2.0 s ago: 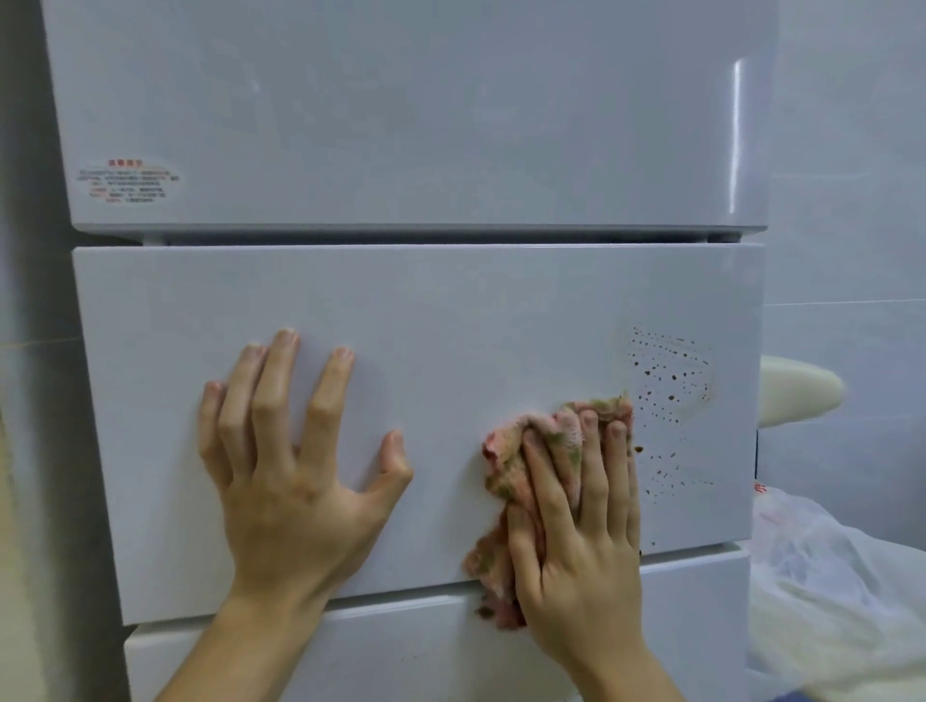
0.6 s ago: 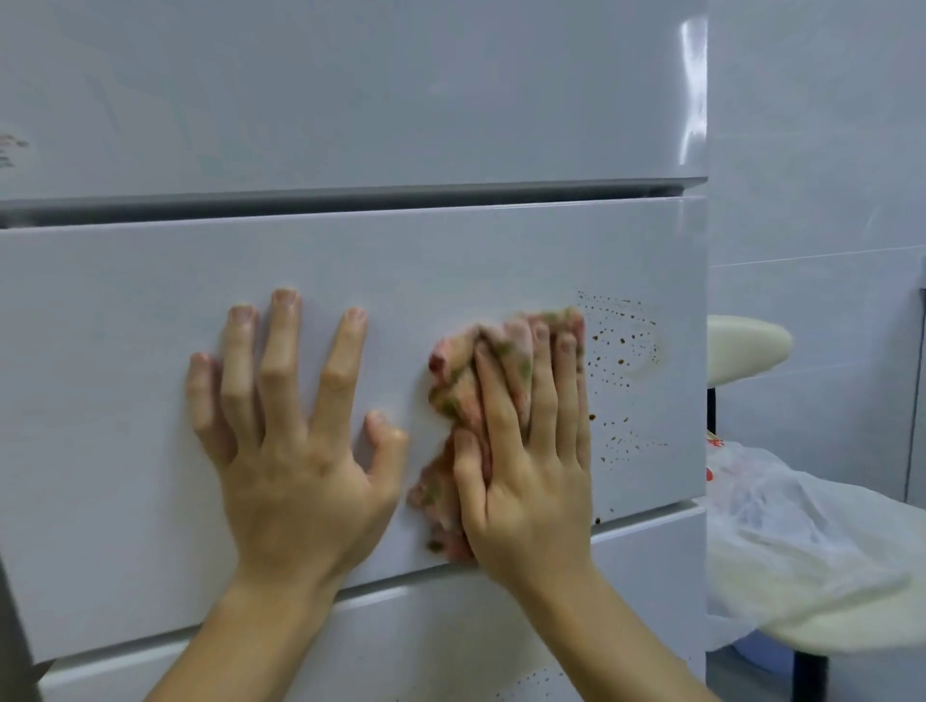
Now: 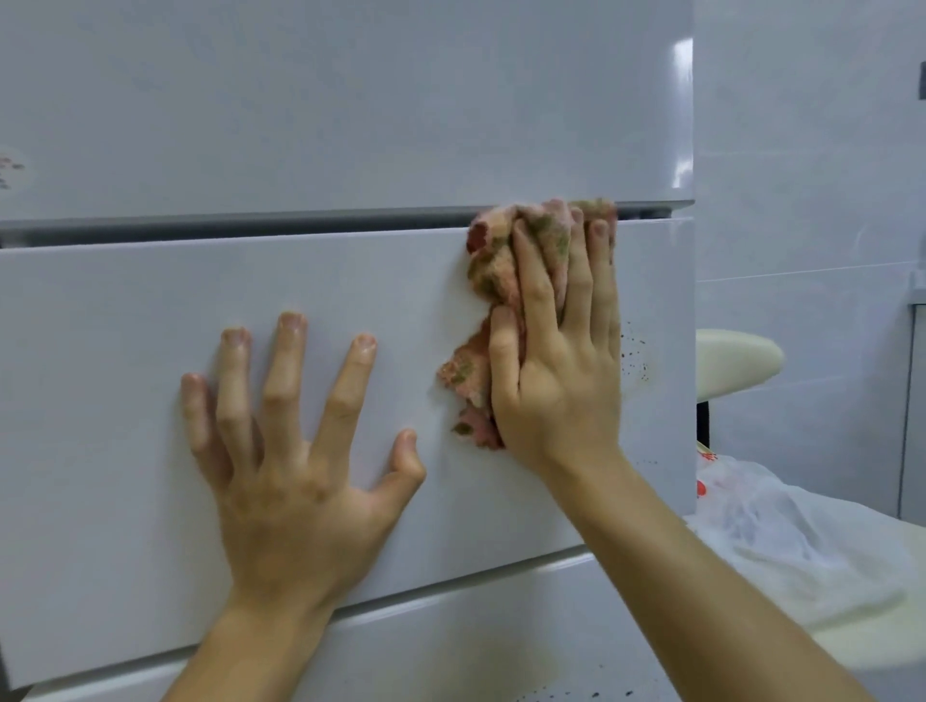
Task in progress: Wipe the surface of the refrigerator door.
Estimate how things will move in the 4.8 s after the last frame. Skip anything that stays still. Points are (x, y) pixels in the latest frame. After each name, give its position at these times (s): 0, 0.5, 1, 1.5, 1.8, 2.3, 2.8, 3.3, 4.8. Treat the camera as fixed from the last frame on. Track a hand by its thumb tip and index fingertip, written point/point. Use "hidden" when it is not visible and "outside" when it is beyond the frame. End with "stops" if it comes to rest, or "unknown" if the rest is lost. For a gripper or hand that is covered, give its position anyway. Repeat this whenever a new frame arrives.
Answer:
pink floral cleaning cloth: (521, 297) (534, 417) (562, 443) (597, 315) (619, 431) (641, 355) (654, 280) (656, 452) (511, 433)
left hand: (389, 419)/(346, 341) (432, 417)/(416, 337) (429, 418)/(414, 340) (426, 415)/(413, 340) (426, 415)/(413, 340) (425, 417)/(416, 343) (426, 421)/(417, 344) (428, 424)/(415, 341) (322, 453)/(315, 362)
right hand: (516, 302)/(540, 230) (520, 425)/(536, 352) (557, 452)/(566, 384) (595, 322)/(619, 255) (606, 427)/(628, 357) (642, 363)/(675, 300) (650, 274)/(706, 215) (653, 438)/(716, 413) (501, 434)/(511, 363)

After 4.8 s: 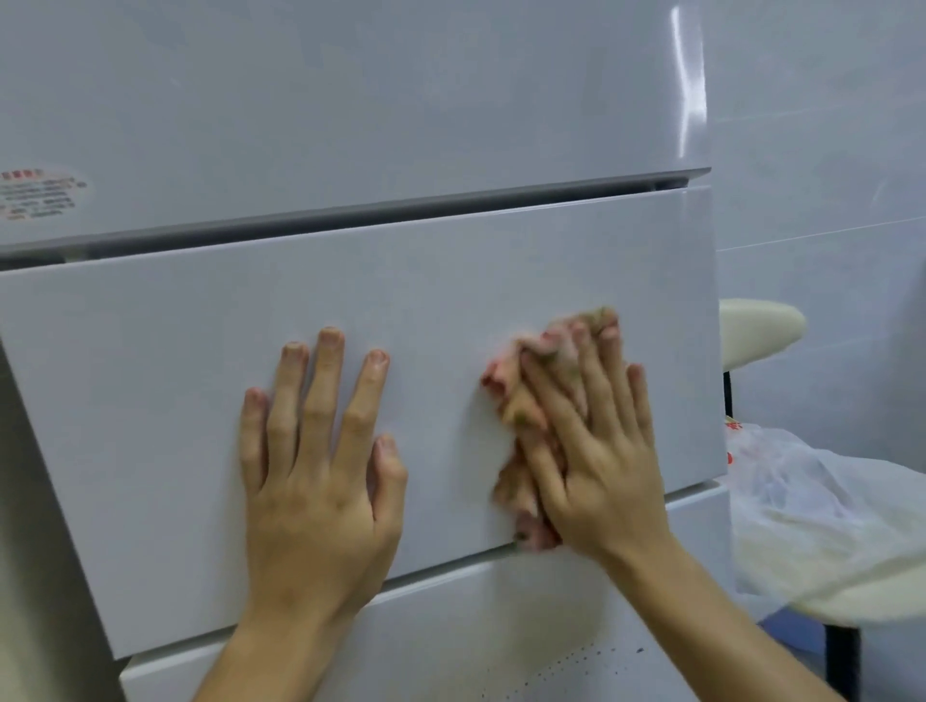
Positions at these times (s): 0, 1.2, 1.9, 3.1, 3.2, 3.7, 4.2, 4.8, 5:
pink floral cleaning cloth: (546, 405) (404, 461) (333, 428) (259, 343) (248, 326) (163, 490) (45, 582) (91, 549) (99, 631)
left hand: (371, 433)/(360, 348) (258, 469)/(229, 393) (193, 481)/(136, 411) (161, 514)/(94, 415) (153, 517)/(91, 416) (4, 522)/outside outside outside outside
right hand: (536, 406)/(541, 339) (379, 478)/(389, 406) (322, 427)/(334, 354) (233, 361)/(246, 277) (207, 326)/(223, 248) (166, 505)/(139, 422) (24, 592)/(74, 494) (99, 587)/(50, 511) (115, 672)/(80, 572)

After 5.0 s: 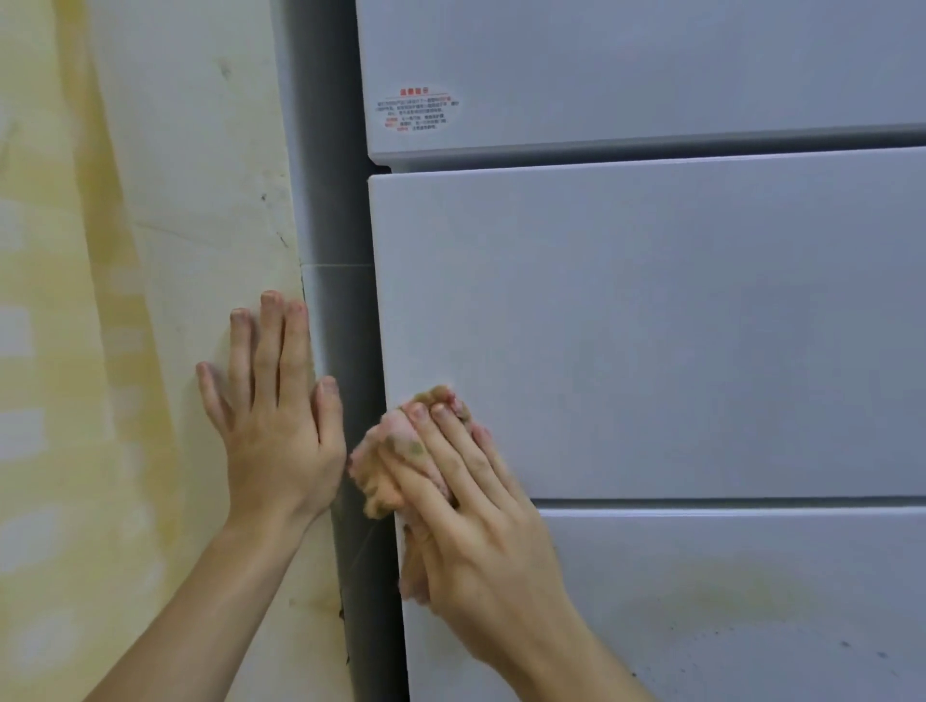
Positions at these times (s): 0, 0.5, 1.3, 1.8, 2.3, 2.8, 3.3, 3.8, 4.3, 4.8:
pink floral cleaning cloth: (412, 470) (553, 552) (562, 628) (558, 624) (560, 650) (571, 654) (580, 640) (622, 656) (638, 662) (570, 655)
left hand: (321, 382)/(287, 305) (559, 514)/(581, 489) (490, 536)/(482, 522) (497, 572)/(509, 536) (492, 555)/(494, 542) (491, 545)/(492, 576) (471, 543)/(480, 565) (501, 549)/(490, 498) (534, 559)/(488, 473) (489, 572)/(493, 525)
right hand: (421, 504)/(401, 423) (522, 583)/(549, 473) (616, 569)/(583, 548) (604, 584)/(596, 511) (629, 543)/(630, 604) (625, 550)/(636, 605) (616, 547)/(616, 521) (618, 557)/(613, 483) (649, 559)/(632, 467) (632, 539)/(631, 492)

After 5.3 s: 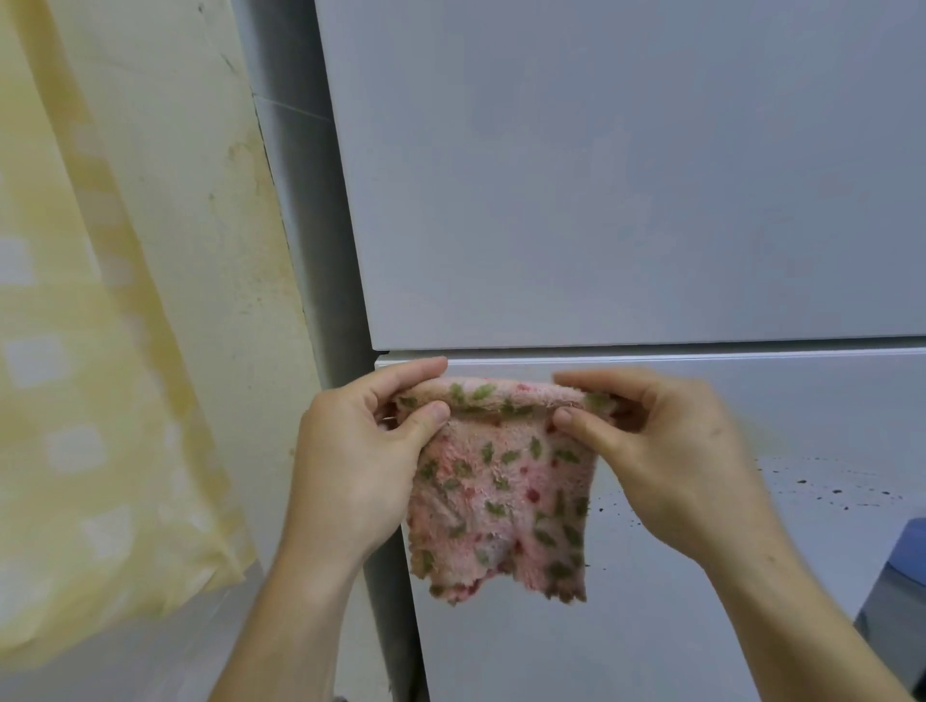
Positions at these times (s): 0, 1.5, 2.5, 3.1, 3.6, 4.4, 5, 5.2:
pink floral cleaning cloth: (501, 482) (479, 259) outside (522, 101) (564, 277) (642, 281) (696, 254) (708, 283)
left hand: (446, 402)/(453, 363) (308, 238)/(281, 169) (281, 218)/(251, 155) (283, 216)/(254, 152) (388, 216)/(368, 134) (454, 163)/(437, 87) (518, 186)/(487, 109) (515, 188)/(487, 111)
right hand: (556, 411)/(551, 378) (401, 263)/(432, 174) outside (474, 109)/outside (522, 298)/(523, 220) (591, 299)/(600, 210) (640, 265)/(664, 187) (658, 287)/(672, 211)

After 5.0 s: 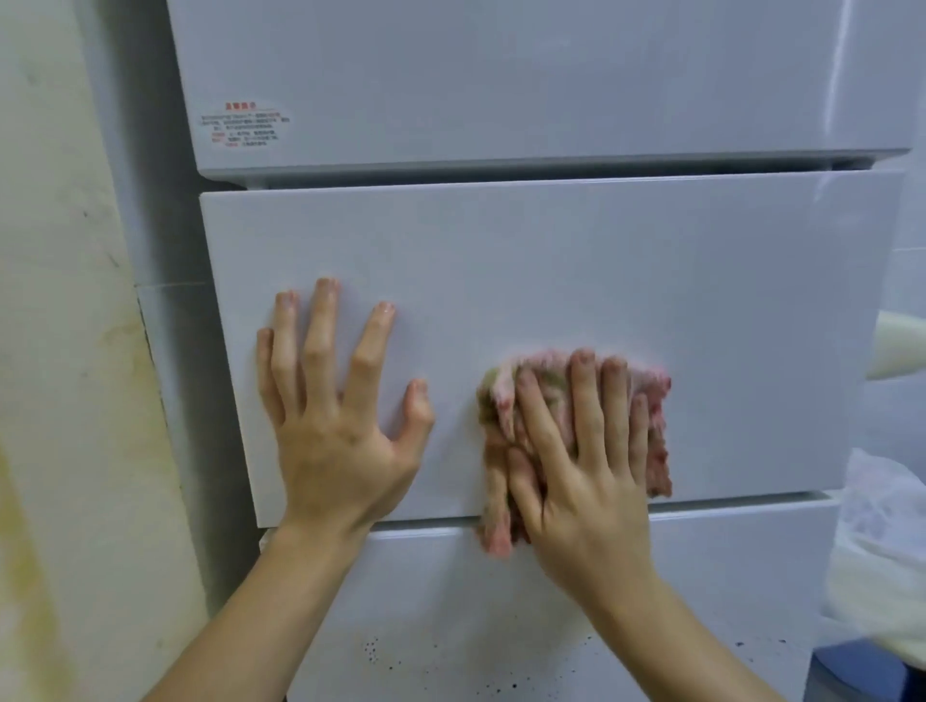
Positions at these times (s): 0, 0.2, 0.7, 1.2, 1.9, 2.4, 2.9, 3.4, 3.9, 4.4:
pink floral cleaning cloth: (570, 434) (583, 461) (656, 349) (729, 254) (805, 297) (820, 428) (843, 244) (799, 415) (576, 257) (839, 221)
left hand: (404, 368)/(372, 302) (402, 369)/(373, 303) (443, 376)/(419, 308) (463, 382)/(437, 311) (462, 378)/(435, 311) (463, 377)/(432, 310) (462, 378)/(432, 311) (464, 379)/(431, 311) stops
right hand: (523, 440)/(536, 373) (541, 460)/(546, 393) (622, 336)/(652, 272) (696, 239)/(735, 165) (784, 287)/(834, 223) (819, 410)/(849, 394) (882, 224)/(878, 234) (807, 408)/(887, 379) (544, 239)/(569, 161) (864, 195)/outside

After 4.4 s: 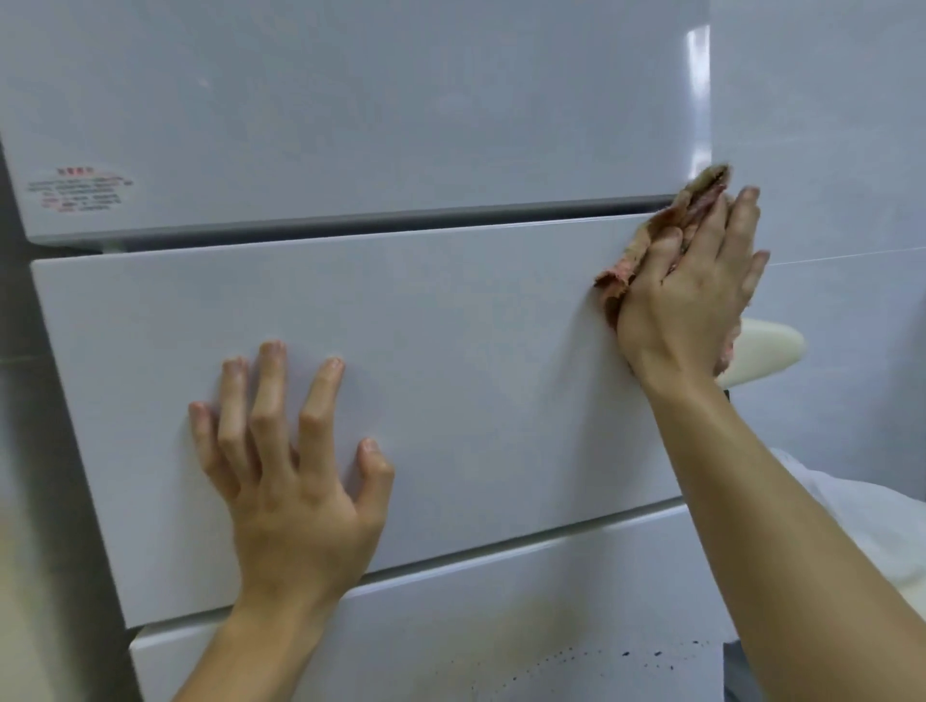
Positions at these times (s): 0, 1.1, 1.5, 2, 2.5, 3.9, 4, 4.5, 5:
pink floral cleaning cloth: (673, 253) (176, 327) (156, 439) (450, 561) (200, 649) (476, 603) (528, 593) (704, 550) (649, 618)
left hand: (358, 433)/(318, 360) (83, 466)/(38, 375) (15, 502)/outside (78, 559)/(39, 483) (60, 577)/outside (259, 582)/(229, 513) (277, 581)/(235, 513) (343, 562)/(282, 503) (342, 567)/(283, 502)
right hand: (684, 232)/(735, 192) (117, 313)/(109, 231) (93, 449)/(65, 370) (409, 567)/(411, 493) (177, 675)/(118, 603) (462, 602)/(415, 558) (519, 592)/(472, 546) (692, 553)/(671, 501) (620, 613)/(635, 556)

